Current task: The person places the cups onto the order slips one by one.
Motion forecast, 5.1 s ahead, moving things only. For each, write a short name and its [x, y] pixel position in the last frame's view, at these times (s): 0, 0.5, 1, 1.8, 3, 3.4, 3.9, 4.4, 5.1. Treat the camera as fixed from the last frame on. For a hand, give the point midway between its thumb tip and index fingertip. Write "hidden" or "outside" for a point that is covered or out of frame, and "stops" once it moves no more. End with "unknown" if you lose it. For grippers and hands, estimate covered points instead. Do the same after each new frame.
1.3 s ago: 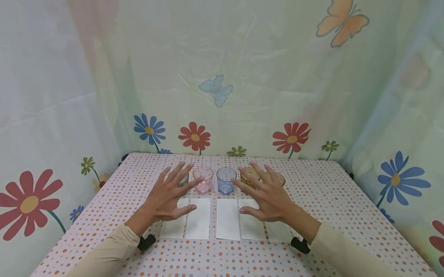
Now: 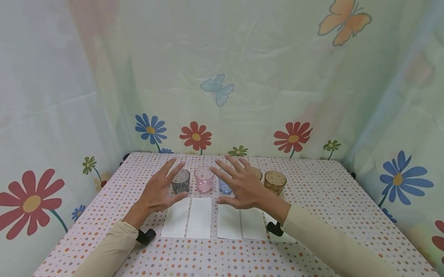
left hand: [195, 178] [191, 176] [189, 176] [186, 176] [172, 172] [168, 174] [167, 178] stops
right hand: [223, 184] [214, 179] [206, 179] [197, 175] [188, 174] [186, 175] [187, 176] stops

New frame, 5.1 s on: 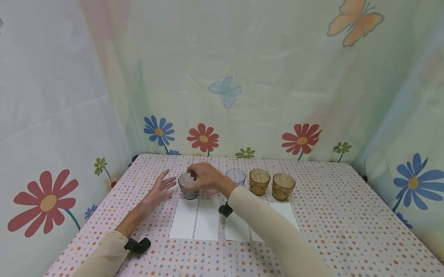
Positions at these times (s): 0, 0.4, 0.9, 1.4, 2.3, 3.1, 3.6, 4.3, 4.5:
gray glass cup: [189, 185] [187, 187] [186, 191] [184, 196] [183, 203] stops
left hand: [177, 179] [178, 180] [179, 181] [179, 183] [179, 186] [180, 188] [183, 190] [191, 193] [195, 195]
right hand: [194, 181] [194, 183] [193, 186] [190, 191] [190, 200] [191, 201] [192, 193] [205, 180] [208, 179]

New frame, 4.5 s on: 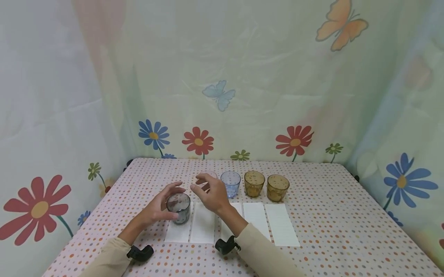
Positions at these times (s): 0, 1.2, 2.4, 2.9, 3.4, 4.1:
right hand: [203, 181] [221, 179] [217, 177] stops

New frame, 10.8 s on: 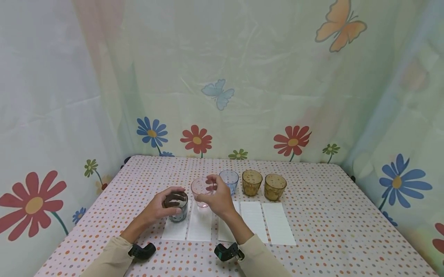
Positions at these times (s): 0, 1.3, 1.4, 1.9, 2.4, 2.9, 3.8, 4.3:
pink glass cup: [203, 192] [200, 204] stops
right hand: [210, 186] [209, 199] [209, 200] [208, 202] [208, 202] [209, 202] [209, 195] [209, 192]

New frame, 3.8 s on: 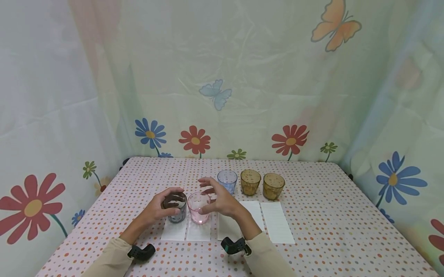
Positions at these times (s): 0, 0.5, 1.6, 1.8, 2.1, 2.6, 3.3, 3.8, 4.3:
right hand: [208, 195] [208, 192] [216, 183] [218, 181] [222, 177] [226, 174] [229, 174] [232, 172] [232, 169]

